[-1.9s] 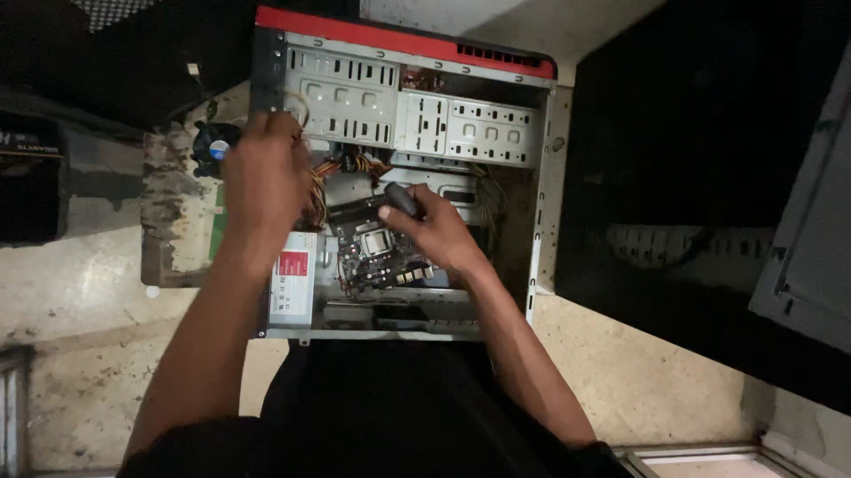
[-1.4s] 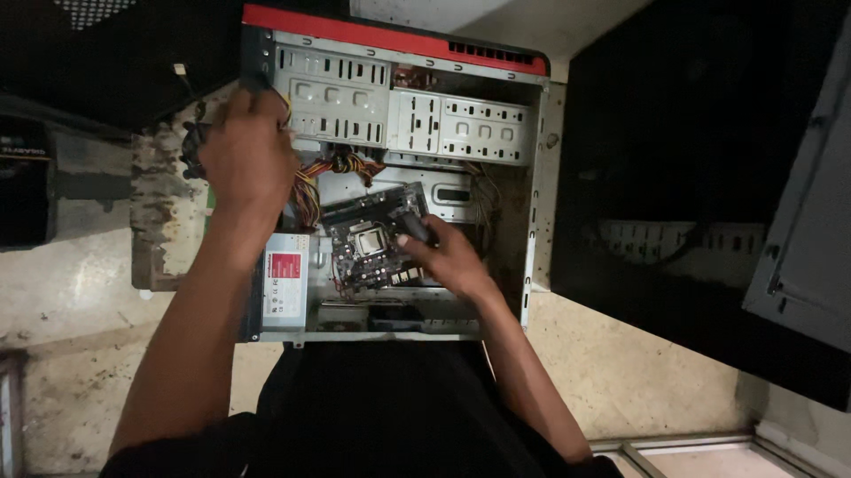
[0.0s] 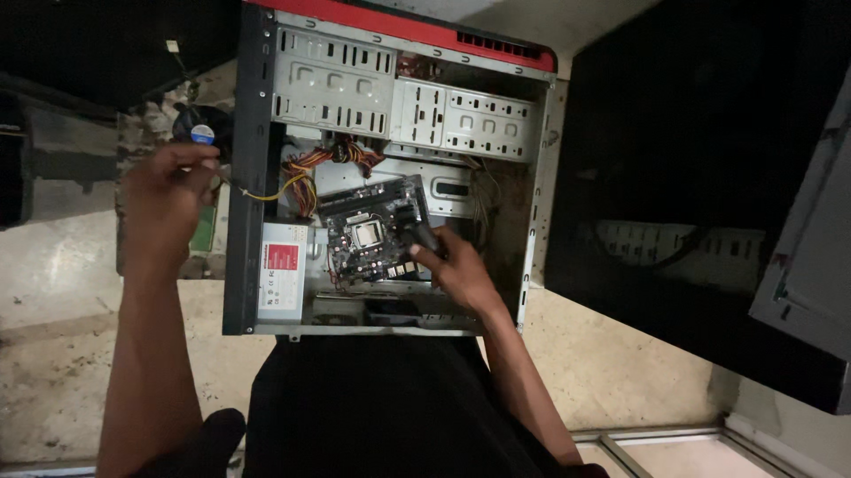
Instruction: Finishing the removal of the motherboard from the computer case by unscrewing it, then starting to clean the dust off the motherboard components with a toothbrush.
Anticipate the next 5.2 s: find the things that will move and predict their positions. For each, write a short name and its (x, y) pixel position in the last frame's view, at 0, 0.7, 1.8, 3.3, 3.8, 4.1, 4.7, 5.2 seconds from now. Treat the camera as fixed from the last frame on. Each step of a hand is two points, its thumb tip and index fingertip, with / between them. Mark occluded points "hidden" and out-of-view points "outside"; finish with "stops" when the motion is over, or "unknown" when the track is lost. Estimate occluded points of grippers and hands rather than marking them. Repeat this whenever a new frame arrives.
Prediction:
black motherboard: (376, 234) (374, 233) (377, 235) (380, 191) (347, 164) (371, 193) (370, 237) (393, 205)
yellow and black power cable: (262, 198) (284, 192) (244, 232) stops
black-handled screwdriver: (427, 239) (448, 241) (433, 227) (564, 235) (546, 279) (538, 258) hidden hidden
left hand: (211, 165)/(217, 153) (251, 175)/(252, 162) (365, 280)/(354, 269) (327, 189)/(322, 198) (300, 202)/(278, 185) (336, 224)/(329, 222) (354, 255)/(336, 246) (350, 258)/(344, 231)
right hand: (413, 249)/(417, 246) (431, 251)/(440, 240) (423, 237)/(439, 226) (564, 243)/(556, 222) (543, 282)/(545, 268) (535, 266)/(543, 247) (523, 237)/(532, 228) (523, 217)/(532, 210)

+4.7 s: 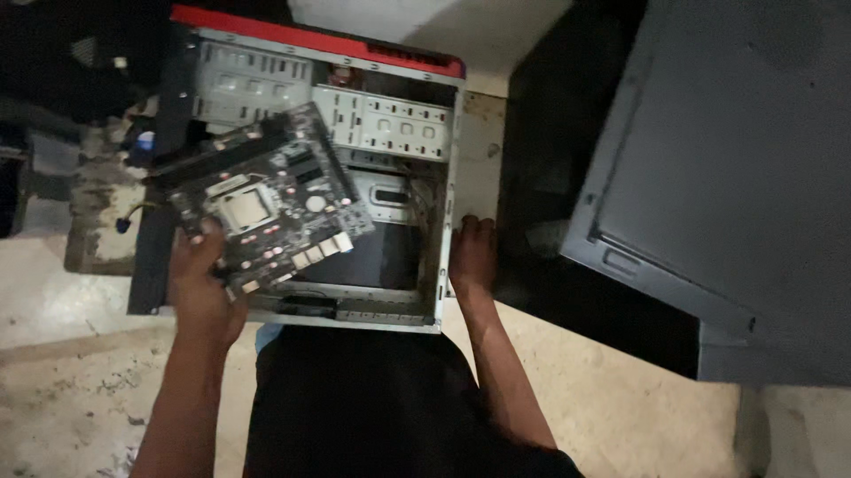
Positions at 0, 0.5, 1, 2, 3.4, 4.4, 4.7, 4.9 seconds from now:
black motherboard: (263, 202) (292, 176) (258, 170) (244, 160) (265, 212) (287, 256) (273, 249) (254, 241)
red and white toothbrush: hidden hidden hidden (269, 173) (272, 194) (266, 213) (249, 214) (210, 206)
left hand: (218, 201)/(217, 201) (236, 217)/(232, 192) (171, 187)/(196, 168) (135, 156)/(176, 156) (176, 192)/(228, 189) (239, 238)/(259, 248) (215, 222)/(252, 227) (205, 207)/(247, 214)
right hand: (456, 230)/(465, 223) (456, 211)/(468, 207) (474, 198)/(485, 197) (290, 210)/(281, 190) (279, 193)/(262, 158) (297, 239)/(293, 208) (270, 223)/(272, 216) (194, 227)/(194, 193)

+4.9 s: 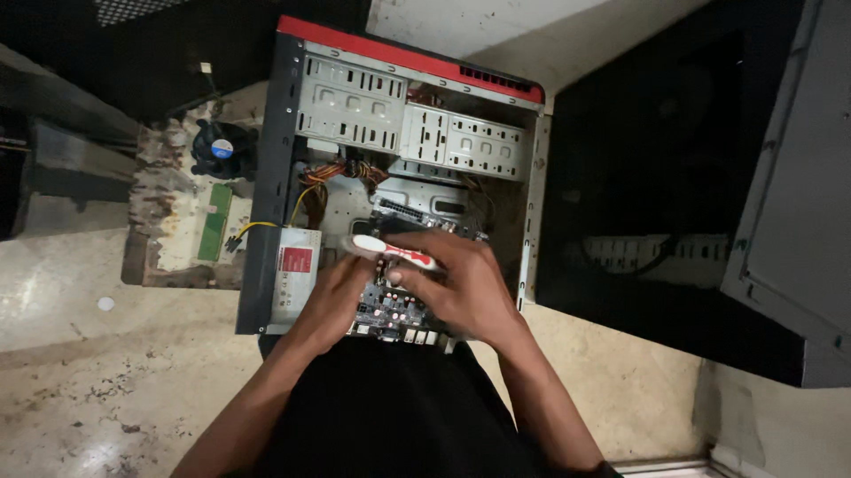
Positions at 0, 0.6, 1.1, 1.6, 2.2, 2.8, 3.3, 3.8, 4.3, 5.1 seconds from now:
black motherboard: (412, 279) (415, 250) (418, 250) (422, 257) (422, 230) (394, 209) (424, 207) (405, 144) (394, 138) (389, 134)
red and white toothbrush: (404, 254) (434, 245) (443, 228) (390, 253) (484, 237) (532, 236) (560, 244) (474, 243) (435, 247) (404, 261)
left hand: (381, 251)/(388, 250) (357, 236)/(355, 233) (362, 233)/(370, 228) (357, 224)/(370, 221) (340, 240)/(353, 222) (310, 150)/(314, 176) (307, 159)/(361, 195) (260, 140)/(311, 121) (253, 138)/(301, 117) (247, 142)/(314, 112)
right hand: (391, 274)/(388, 241) (444, 268)/(437, 248) (441, 261)/(435, 238) (385, 274)/(374, 242) (442, 248)/(453, 229) (497, 240)/(489, 254) (525, 249)/(517, 257) (466, 252)/(448, 258) (423, 253)/(414, 265) (396, 266)/(402, 257)

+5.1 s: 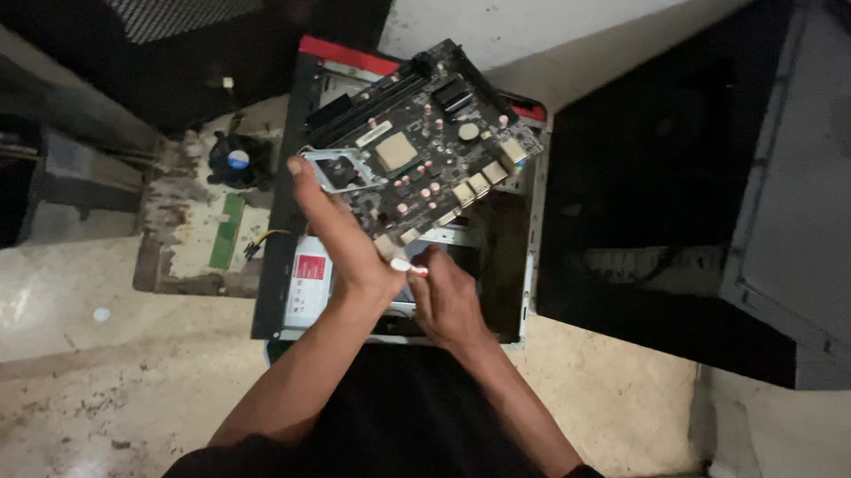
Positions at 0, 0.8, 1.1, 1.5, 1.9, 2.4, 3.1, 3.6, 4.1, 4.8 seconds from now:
black motherboard: (416, 150) (431, 164) (421, 172) (412, 189) (398, 213) (404, 241) (394, 265) (398, 262) (416, 273) (448, 316)
red and white toothbrush: (419, 271) (475, 252) (477, 250) (472, 265) (490, 276) (528, 279) (526, 269) (496, 277) (529, 255) (510, 283)
left hand: (293, 154)/(345, 129) (327, 164)/(341, 151) (319, 162)/(338, 154) (294, 202)/(321, 189) (294, 222)/(307, 202) (302, 237)/(314, 229) (280, 243)/(303, 236) (300, 236)/(321, 225) (336, 260)/(337, 241) (373, 302)/(364, 277)
right hand: (412, 275)/(417, 267) (466, 258)/(455, 264) (471, 259)/(462, 261) (459, 279)/(454, 286) (491, 299)/(502, 315) (526, 305)/(532, 307) (538, 291)/(525, 279) (514, 298)/(505, 287) (535, 290)/(532, 264) (549, 288)/(524, 281)

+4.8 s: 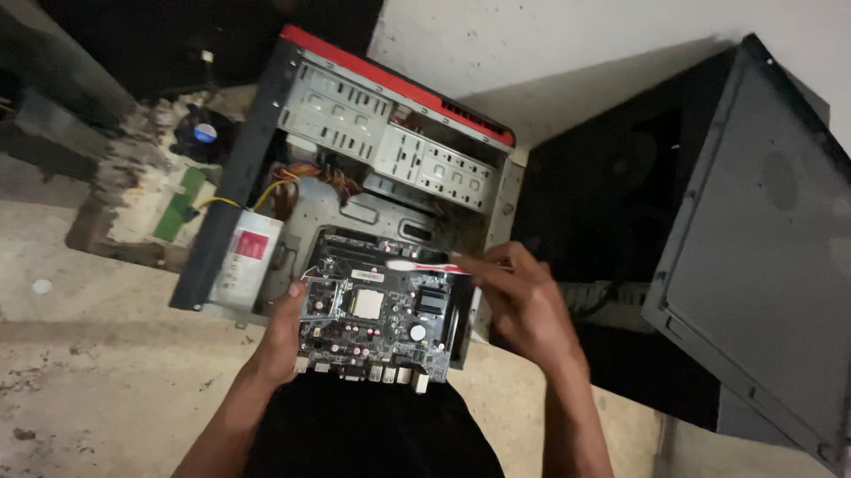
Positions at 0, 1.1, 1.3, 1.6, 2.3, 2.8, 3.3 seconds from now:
black motherboard: (383, 308) (354, 281) (349, 279) (334, 276) (345, 248) (346, 237) (329, 211)
red and white toothbrush: (439, 268) (396, 200) (401, 179) (394, 182) (442, 215) (464, 215) (427, 232)
left hand: (301, 275)/(305, 256) (280, 235)/(301, 225) (272, 225)/(295, 224) (263, 218)/(284, 197) (266, 218)/(285, 210) (309, 199)/(313, 211) (245, 190)/(262, 200)
right hand: (478, 279)/(453, 267) (430, 211)/(407, 193) (430, 194)/(413, 165) (424, 194)/(403, 172) (417, 223)/(405, 228) (450, 205)/(426, 190) (431, 247)/(421, 242)

